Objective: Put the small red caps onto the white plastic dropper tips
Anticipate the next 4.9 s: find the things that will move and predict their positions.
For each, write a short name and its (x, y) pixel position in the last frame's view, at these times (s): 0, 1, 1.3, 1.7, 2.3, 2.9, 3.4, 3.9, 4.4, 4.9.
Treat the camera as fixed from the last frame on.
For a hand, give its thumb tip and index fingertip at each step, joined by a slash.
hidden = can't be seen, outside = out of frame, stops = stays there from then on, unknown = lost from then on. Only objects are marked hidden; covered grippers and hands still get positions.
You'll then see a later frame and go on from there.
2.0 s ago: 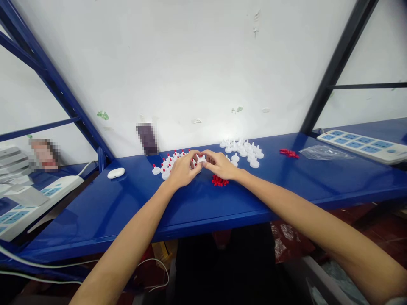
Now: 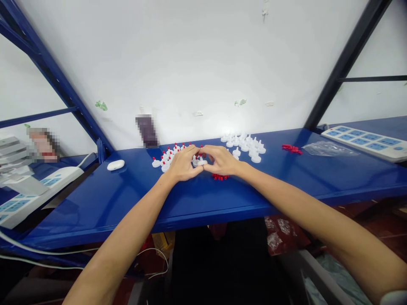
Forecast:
white plastic dropper tip: (237, 152) (237, 152) (237, 152) (237, 152) (237, 152) (237, 152) (220, 157) (213, 157) (198, 155) (202, 154)
left hand: (201, 166)/(201, 158) (203, 170)/(205, 168) (203, 168)/(202, 165) (197, 159)/(196, 162) (200, 154)/(204, 154) (198, 153)/(201, 156) (198, 155)/(201, 158) (199, 156)/(200, 161) (192, 161)/(197, 160) (206, 159)/(202, 160)
right hand: (204, 165)/(199, 159) (204, 165)/(200, 166) (205, 166)/(198, 164) (205, 149)/(204, 153) (207, 154)/(205, 156) (210, 156)/(200, 152) (219, 150)/(213, 147) (216, 153)/(209, 154) (201, 156)/(197, 149) (208, 151)/(207, 152)

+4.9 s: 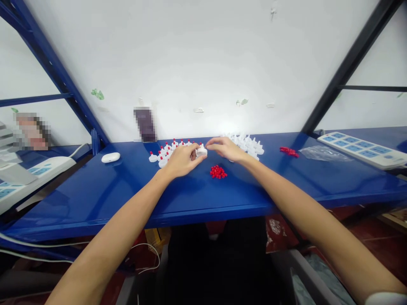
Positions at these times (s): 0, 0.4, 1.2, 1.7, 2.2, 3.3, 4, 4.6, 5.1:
small red cap: hidden hidden (212, 158) (209, 144) (206, 145) (203, 146) (202, 145) hidden hidden
left hand: (204, 156)/(200, 157) (203, 155)/(198, 160) (204, 154)/(199, 161) (205, 156)/(201, 161) (202, 155)/(202, 158) (199, 156)/(204, 148) (199, 154)/(201, 153) (227, 183)/(229, 183) unknown
right hand: (207, 148)/(206, 149) (220, 165)/(213, 166) (215, 161)/(211, 160) (210, 148)/(209, 146) (206, 149)/(206, 147) (208, 149)/(204, 147) (209, 149)/(203, 147) (207, 149)/(206, 147) (206, 152)/(205, 148)

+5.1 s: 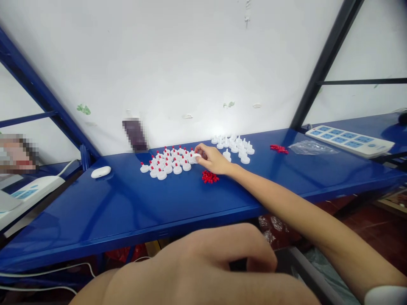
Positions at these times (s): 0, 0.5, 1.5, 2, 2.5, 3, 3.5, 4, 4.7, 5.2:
white plastic dropper tip: (196, 158) (199, 153) (193, 150) (194, 152) (191, 156) (193, 162) (189, 157) (192, 154) (186, 169) (183, 174)
white plastic dropper tip: (227, 155) (227, 155) (227, 155) (227, 155) (227, 155) (227, 155) (227, 155) (227, 155) (227, 155) (216, 156)
right hand: (196, 158)/(195, 154) (198, 152)/(197, 152) (189, 155)/(190, 154) (190, 154)/(196, 154) (190, 159)/(191, 155) (191, 155)/(192, 154) (190, 154)/(196, 160) (192, 146)/(202, 156) (219, 142)/(219, 144) (215, 153)/(215, 154)

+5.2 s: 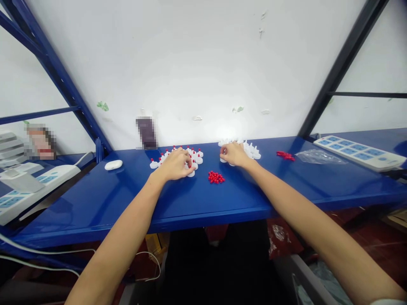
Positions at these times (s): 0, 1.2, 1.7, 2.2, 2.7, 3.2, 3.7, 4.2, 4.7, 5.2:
white plastic dropper tip: (223, 158) (198, 155) (200, 157) (202, 161) (200, 158) (201, 156) (201, 157) (200, 157) (201, 158) (201, 162)
small red cap: hidden hidden (210, 168) (208, 151) (207, 147) (202, 148) (201, 150) (201, 150) (202, 151) (200, 156)
left hand: (196, 167)/(190, 168) (204, 160)/(205, 150) (205, 162)/(207, 157) (209, 164)/(208, 159) (207, 160)/(205, 156) (204, 156)/(201, 143) (202, 161)/(206, 148) (198, 161)/(202, 147) (202, 162)/(204, 150) (204, 167)/(205, 153)
right hand: (222, 155)/(222, 156) (210, 155)/(212, 156) (212, 170)/(215, 171) (210, 151)/(209, 154) (207, 149)/(207, 153) (207, 159)/(200, 150) (203, 159)/(200, 154) (204, 163)/(198, 151) (206, 163)/(199, 155) (207, 166)/(199, 158)

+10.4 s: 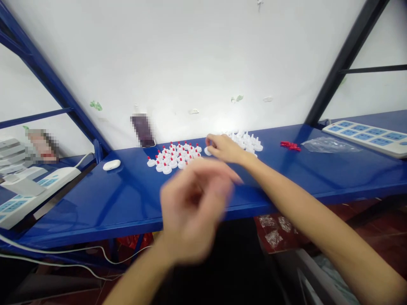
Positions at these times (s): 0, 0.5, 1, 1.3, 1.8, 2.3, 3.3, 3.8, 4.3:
small red cap: hidden hidden (207, 172) (197, 132) (198, 143) (197, 139) (203, 138) stops
left hand: (211, 174)/(226, 173) (215, 192)/(213, 185) (207, 176)/(208, 175) (197, 133)/(196, 132) (199, 146)/(202, 142) (195, 144)/(200, 139) (200, 152)/(204, 136) stops
right hand: (211, 148)/(207, 148) (208, 150)/(205, 151) (210, 154)/(208, 156) (210, 158)/(213, 156) (202, 151)/(201, 147) (200, 152)/(203, 154) (202, 149)/(202, 143) stops

